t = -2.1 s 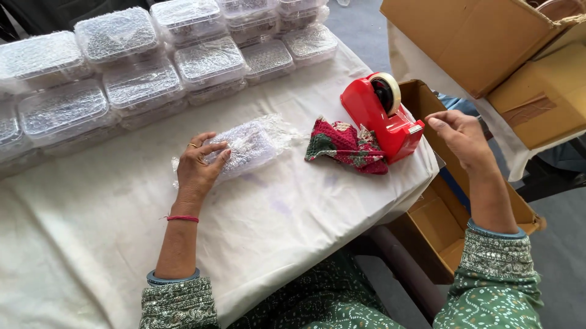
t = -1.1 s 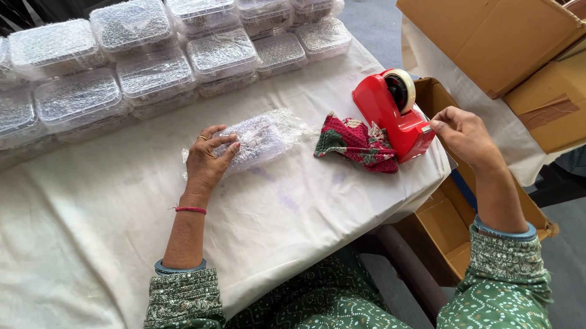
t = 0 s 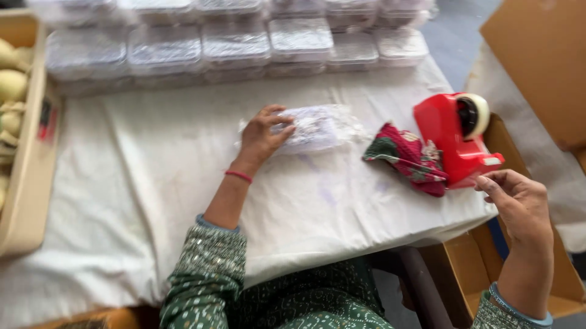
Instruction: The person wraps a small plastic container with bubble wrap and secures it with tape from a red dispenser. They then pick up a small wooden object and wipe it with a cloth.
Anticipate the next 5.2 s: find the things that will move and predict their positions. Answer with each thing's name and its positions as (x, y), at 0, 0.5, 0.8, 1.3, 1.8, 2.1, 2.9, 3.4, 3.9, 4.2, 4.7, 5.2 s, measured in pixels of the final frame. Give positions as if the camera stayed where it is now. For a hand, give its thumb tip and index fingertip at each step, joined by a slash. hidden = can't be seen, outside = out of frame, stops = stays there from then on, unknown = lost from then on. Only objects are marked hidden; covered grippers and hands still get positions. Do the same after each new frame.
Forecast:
small plastic container in bubble wrap: (305, 128) (304, 130) (304, 128) (307, 128) (287, 130) (284, 128) (286, 128) (287, 128) (294, 126) (297, 126) (303, 129) (305, 129)
strip of clear tape: (474, 186) (311, 119) (305, 122) (306, 124) hidden hidden hidden hidden hidden hidden hidden hidden
left hand: (294, 128)/(291, 121) (298, 128)/(294, 122) (299, 127)/(295, 122) (298, 126)/(295, 122) (250, 105)/(251, 95) (252, 132)/(244, 119) (245, 134)/(239, 111) (242, 111)/(244, 114) (259, 118)/(255, 104) (263, 116)/(253, 94) (274, 108)/(254, 87) (270, 95)/(254, 77)
right hand: (479, 178)/(478, 178) (314, 115)/(318, 116) (308, 118)/(316, 118) (316, 125)/(338, 113) (279, 118)/(277, 101) (265, 131)/(264, 106) (271, 128)/(269, 124) (270, 135)/(268, 131) (270, 132)/(268, 122) (285, 118)/(284, 100) (277, 132)/(276, 111) (282, 123)/(280, 105)

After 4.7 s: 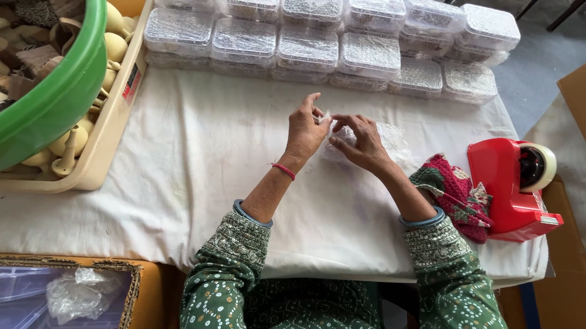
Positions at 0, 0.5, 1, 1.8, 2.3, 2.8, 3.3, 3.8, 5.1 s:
left hand: (332, 117)/(319, 94) (336, 104)/(322, 84) (313, 114)/(316, 113) (336, 131)/(339, 123) (343, 137)/(342, 124) (343, 139)/(342, 118) (342, 140)/(345, 117) (341, 140)/(342, 118) (336, 139)/(339, 127)
right hand: (330, 141)/(334, 120) (337, 133)/(339, 115) (347, 130)/(346, 121) (344, 142)/(347, 129) (354, 135)/(350, 134) (351, 135)/(348, 118) (349, 139)/(350, 127) (358, 149)/(350, 137) (497, 172)/(500, 165)

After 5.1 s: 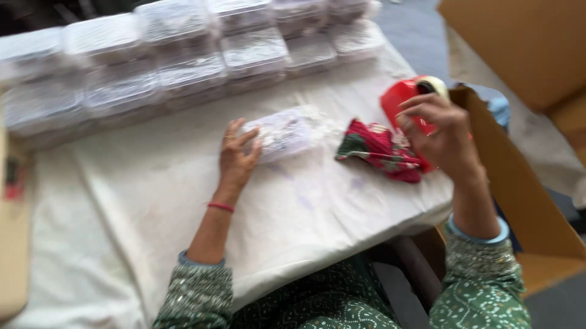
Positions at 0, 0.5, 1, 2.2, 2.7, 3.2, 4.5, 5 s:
strip of clear tape: hidden (448, 127) (451, 126) (328, 138) (268, 131) (275, 130) hidden hidden
left hand: (260, 143)/(259, 131) (262, 141)/(259, 128) (262, 140)/(260, 128) (265, 139)/(260, 126) (268, 139)/(262, 126) (268, 139)/(263, 126) (292, 133)/(277, 116) (293, 132)/(279, 118)
right hand: (400, 122)/(400, 115) (459, 129)/(454, 131) (461, 126)/(456, 128) (335, 140)/(338, 140) (268, 128)/(281, 127) (279, 131)/(300, 115) (301, 127)/(303, 124) (294, 121)/(289, 100)

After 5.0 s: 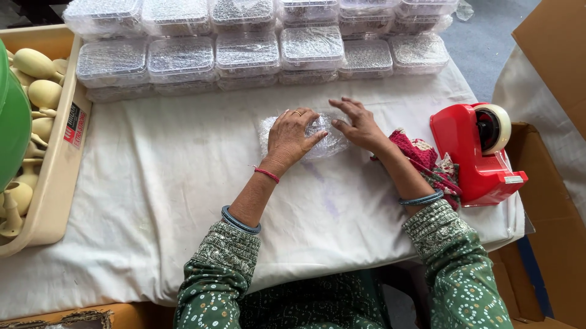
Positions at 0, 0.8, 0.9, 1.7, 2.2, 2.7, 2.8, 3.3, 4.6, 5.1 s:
right hand: (331, 125)/(330, 103) (347, 132)/(351, 117) (347, 137)/(351, 129) (336, 128)/(331, 116) (330, 146)/(332, 138) (329, 136)/(330, 129) (329, 135)/(332, 123) (329, 134)/(326, 128) (326, 134)/(325, 114) (329, 127)/(332, 124)

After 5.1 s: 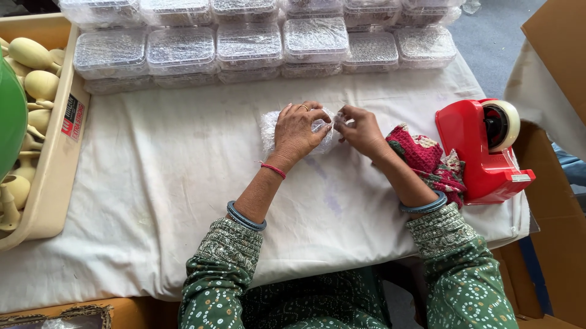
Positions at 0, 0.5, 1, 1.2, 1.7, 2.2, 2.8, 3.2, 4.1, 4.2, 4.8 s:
left hand: (331, 129)/(327, 124) (334, 129)/(323, 104) (334, 131)/(328, 126) (334, 130)/(329, 128) (333, 132)/(327, 122) (334, 131)/(328, 117) (332, 135)/(328, 122) (319, 107)/(321, 106) (315, 126)/(313, 122) (314, 123)/(311, 120) (297, 109)/(295, 101)
right hand: (335, 123)/(338, 119) (341, 117)/(341, 116) (349, 119)/(342, 114) (343, 124)/(342, 115) (341, 122)/(338, 114) (362, 110)/(357, 105) (340, 121)/(341, 112) (338, 120)/(333, 114) (335, 131)/(332, 122) (334, 132)/(330, 122) (318, 125)/(316, 109)

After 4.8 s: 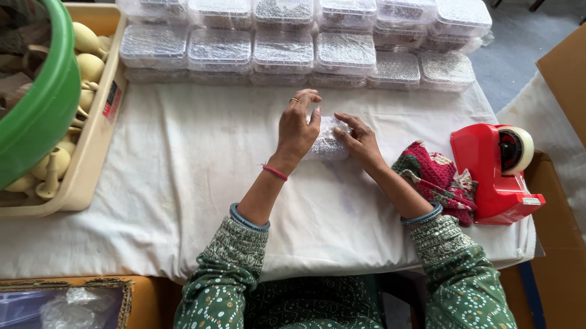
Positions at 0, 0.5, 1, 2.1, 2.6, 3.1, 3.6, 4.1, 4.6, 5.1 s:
left hand: (317, 111)/(316, 104) (311, 127)/(305, 112) (325, 127)/(306, 117) (325, 136)/(312, 127) (307, 124)/(302, 115) (312, 124)/(301, 103) (327, 135)/(327, 122) stops
right hand: (335, 130)/(334, 114) (331, 129)/(330, 125) (327, 126)/(326, 107) (336, 132)/(337, 122) (339, 141)/(335, 132) (341, 132)/(339, 120) (337, 133)/(335, 122) (352, 142)/(351, 125) (365, 135)/(368, 113) (558, 201)/(558, 196)

